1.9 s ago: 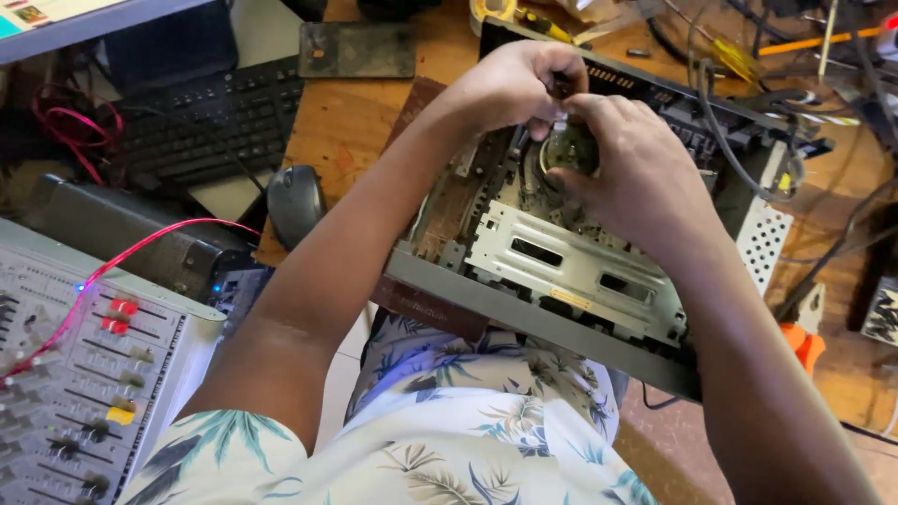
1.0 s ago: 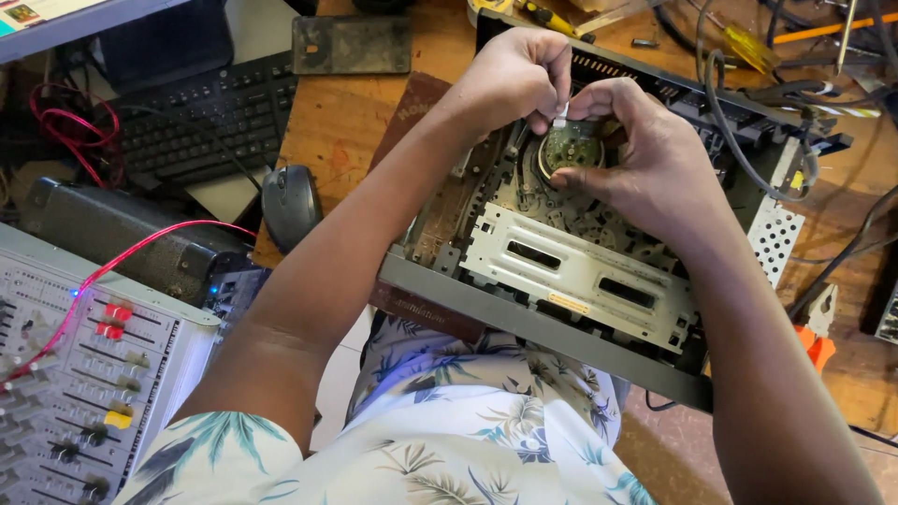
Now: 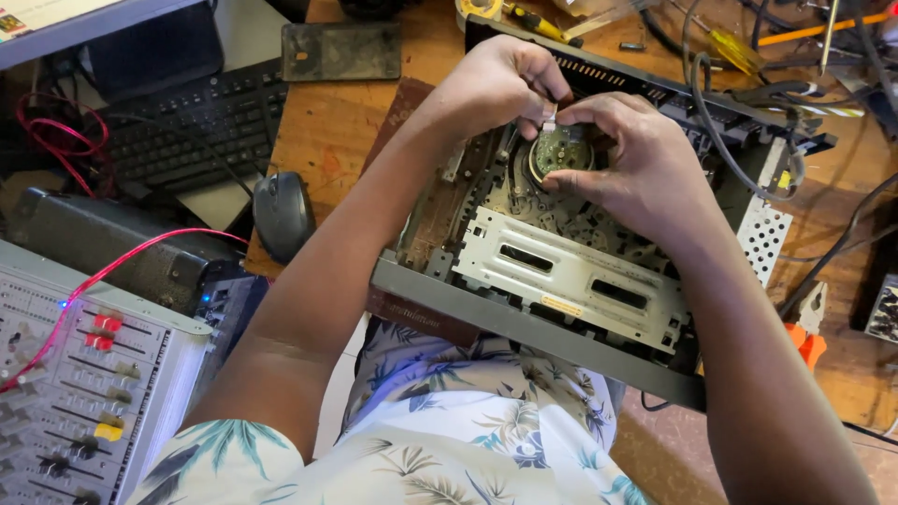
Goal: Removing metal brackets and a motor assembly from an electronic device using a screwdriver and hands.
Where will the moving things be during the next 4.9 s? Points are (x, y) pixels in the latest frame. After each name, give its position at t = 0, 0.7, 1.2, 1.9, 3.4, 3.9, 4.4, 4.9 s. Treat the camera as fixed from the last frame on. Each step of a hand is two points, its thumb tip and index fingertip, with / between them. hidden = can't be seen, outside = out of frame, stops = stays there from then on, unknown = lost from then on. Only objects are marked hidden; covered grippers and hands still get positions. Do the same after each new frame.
video head drum motor assembly with bracket: (560, 154) (560, 154) (560, 154) (560, 154) (570, 158) (582, 107) (505, 89) (480, 114)
left hand: (548, 112)/(566, 104) (540, 114)/(547, 101) (520, 125)/(540, 104) (541, 137)/(536, 125) (565, 199)/(554, 150) (583, 107)/(582, 86) (465, 69)/(494, 63) (445, 63)/(526, 62)
right hand: (543, 185)/(560, 120) (577, 119)/(573, 100) (543, 110)/(538, 90) (556, 122)/(539, 86) (644, 288)/(633, 267) (645, 291)/(637, 272) stops

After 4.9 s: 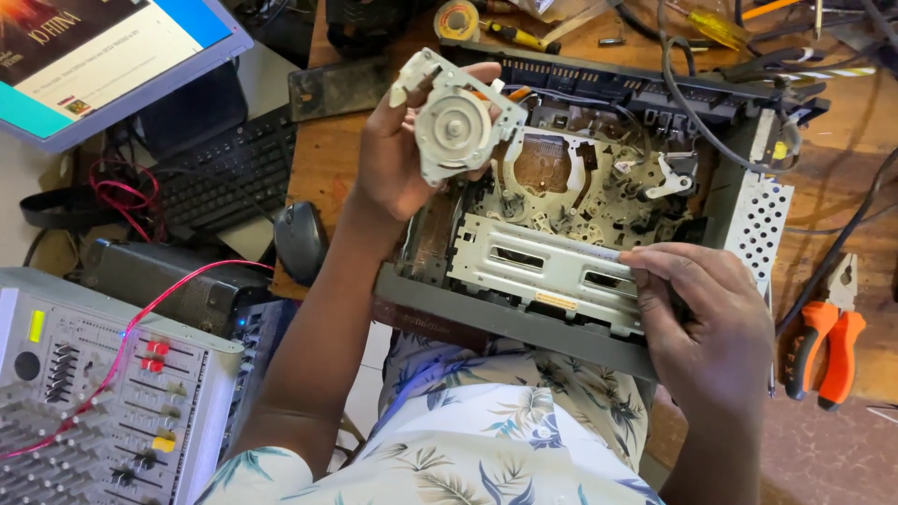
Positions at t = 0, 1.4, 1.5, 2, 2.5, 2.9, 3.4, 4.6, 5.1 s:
video head drum motor assembly with bracket: (455, 123) (464, 141) (495, 139) (584, 158) (587, 160) (636, 148) (638, 156) (620, 178) (599, 171)
white flat ribbon cable: hidden hidden hidden (521, 154) (527, 157) (483, 102) hidden (488, 95) (488, 95)
left hand: (413, 83)/(495, 70) (436, 124)/(477, 114) (487, 141)/(509, 130) (519, 162)/(551, 146) (531, 154)/(537, 159) (467, 112)/(505, 88) (555, 99)/(556, 112) (570, 270)/(579, 165) (564, 261)/(561, 159)
right hand: (637, 276)/(629, 258) (663, 255)/(645, 241) (628, 235)/(616, 211) (555, 186)/(611, 128) (577, 180)/(620, 135) (634, 165)/(655, 134) (669, 180)/(643, 130) (676, 197)/(626, 181) (655, 175)/(610, 152)

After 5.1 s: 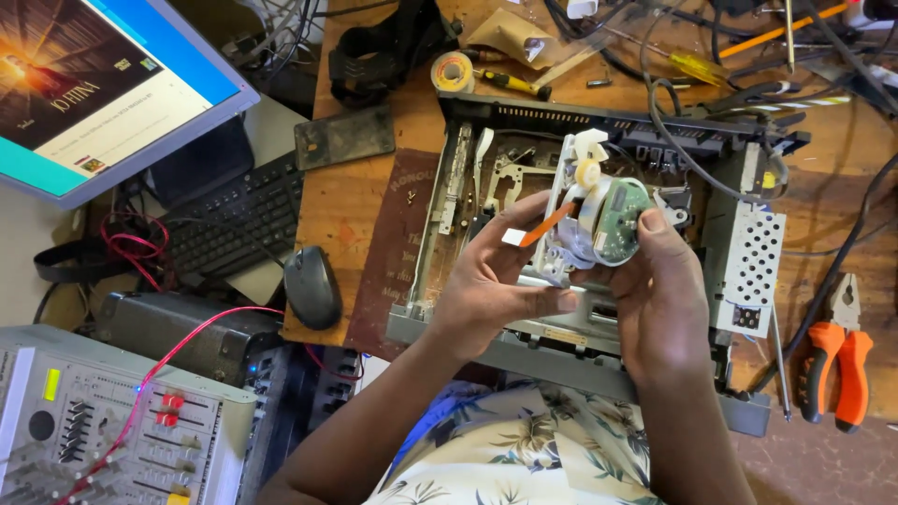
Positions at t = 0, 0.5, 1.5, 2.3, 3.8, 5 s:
video head drum motor assembly with bracket: (595, 215) (595, 223) (594, 219) (535, 254) (547, 239) (530, 241)
left hand: (567, 303)/(558, 204) (562, 304)/(557, 204) (537, 248)/(543, 200) (494, 219)/(496, 206) (497, 209)/(545, 209) (486, 199)/(561, 201)
right hand: (649, 217)/(604, 194) (649, 243)/(619, 175) (614, 263)/(643, 196) (592, 265)/(627, 225) (602, 280)/(631, 242) (875, 324)/(865, 299)

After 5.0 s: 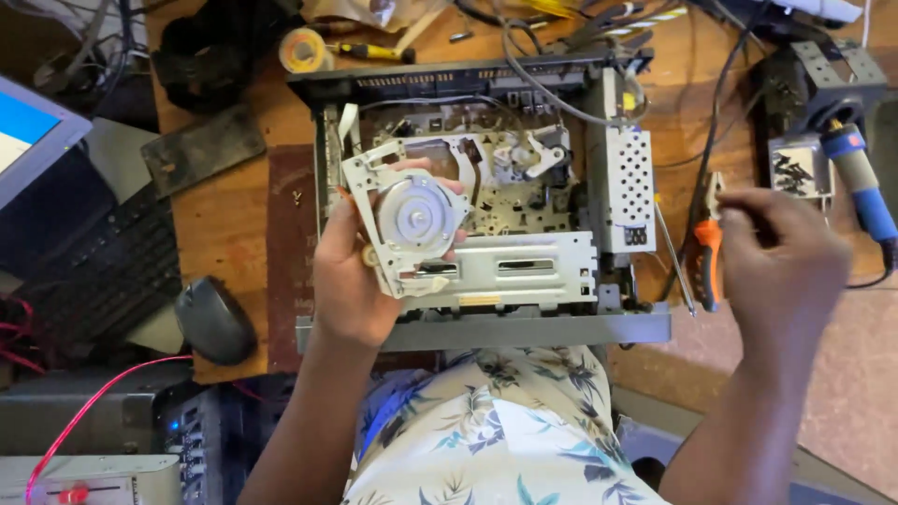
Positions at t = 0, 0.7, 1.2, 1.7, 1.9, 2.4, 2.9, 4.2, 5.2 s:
video head drum motor assembly with bracket: (411, 217) (426, 194) (419, 199) (415, 200) (418, 199) (364, 217) (370, 228) (424, 191) (424, 205)
long screwdriver with blue and yellow handle: (675, 257) (643, 223) (595, 172) (551, 223) (552, 235) (558, 217) (581, 242) (592, 154) (571, 117)
left hand: (350, 185)/(431, 169) (393, 167)/(431, 130) (384, 165)/(433, 154) (387, 166)/(429, 152) (386, 167)/(425, 152) (321, 184)/(356, 169) (335, 192)/(377, 181) (366, 173)/(426, 169) (366, 179)/(426, 171)
right hand: (739, 214)/(726, 194) (719, 212)/(720, 181) (730, 233)/(686, 146) (695, 227)/(659, 168) (686, 256)/(651, 190) (614, 207)/(684, 182) (672, 257)/(655, 223) (576, 125)/(654, 86) (563, 134)/(618, 66)

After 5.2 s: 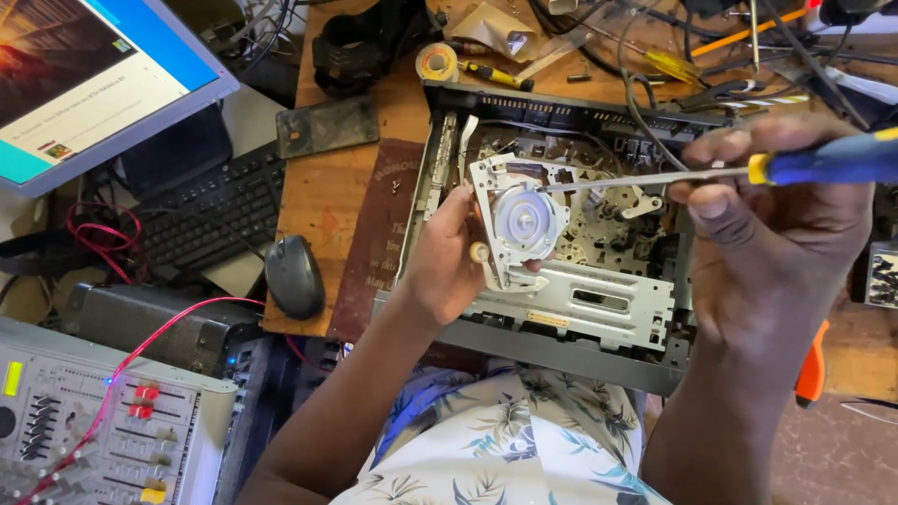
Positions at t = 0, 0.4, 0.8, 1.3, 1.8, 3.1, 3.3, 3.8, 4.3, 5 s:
video head drum motor assembly with bracket: (521, 222) (520, 221) (519, 221) (512, 216) (497, 257) (376, 211) (356, 198) (528, 188) (536, 202) (538, 198)
long screwdriver with blue and yellow handle: (744, 171) (744, 168) (746, 178) (768, 162) (751, 164) (684, 173) (681, 179) (799, 191) (716, 199) (670, 239)
left hand: (476, 186)/(531, 193) (474, 186)/(531, 190) (475, 185)/(530, 192) (467, 180)/(524, 183) (484, 201)/(527, 206) (370, 195)/(365, 203) (362, 150)/(385, 160) (517, 145)/(553, 151) (514, 166)/(543, 184) (506, 164)/(536, 181)
right hand: (699, 187)/(770, 139) (703, 182)/(763, 141) (691, 180)/(763, 149) (750, 164)/(795, 122) (758, 165)/(803, 114) (743, 174)/(754, 161) (732, 169)/(729, 166) (871, 181)/(846, 121) (770, 206)/(747, 134) (686, 262)/(663, 220)

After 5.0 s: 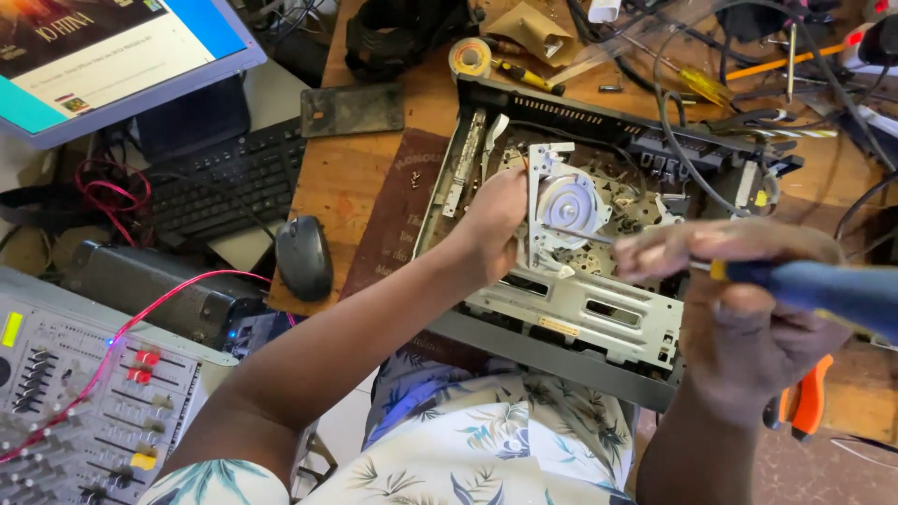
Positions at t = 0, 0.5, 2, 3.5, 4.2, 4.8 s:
long screwdriver with blue and yellow handle: (716, 268) (723, 262) (697, 310) (746, 250) (746, 248) (783, 240)
right hand: (731, 293)/(708, 248) (820, 284)/(856, 293) (774, 391)/(768, 396) (686, 252)/(744, 218) (689, 251)/(749, 228) (777, 238)/(805, 212)

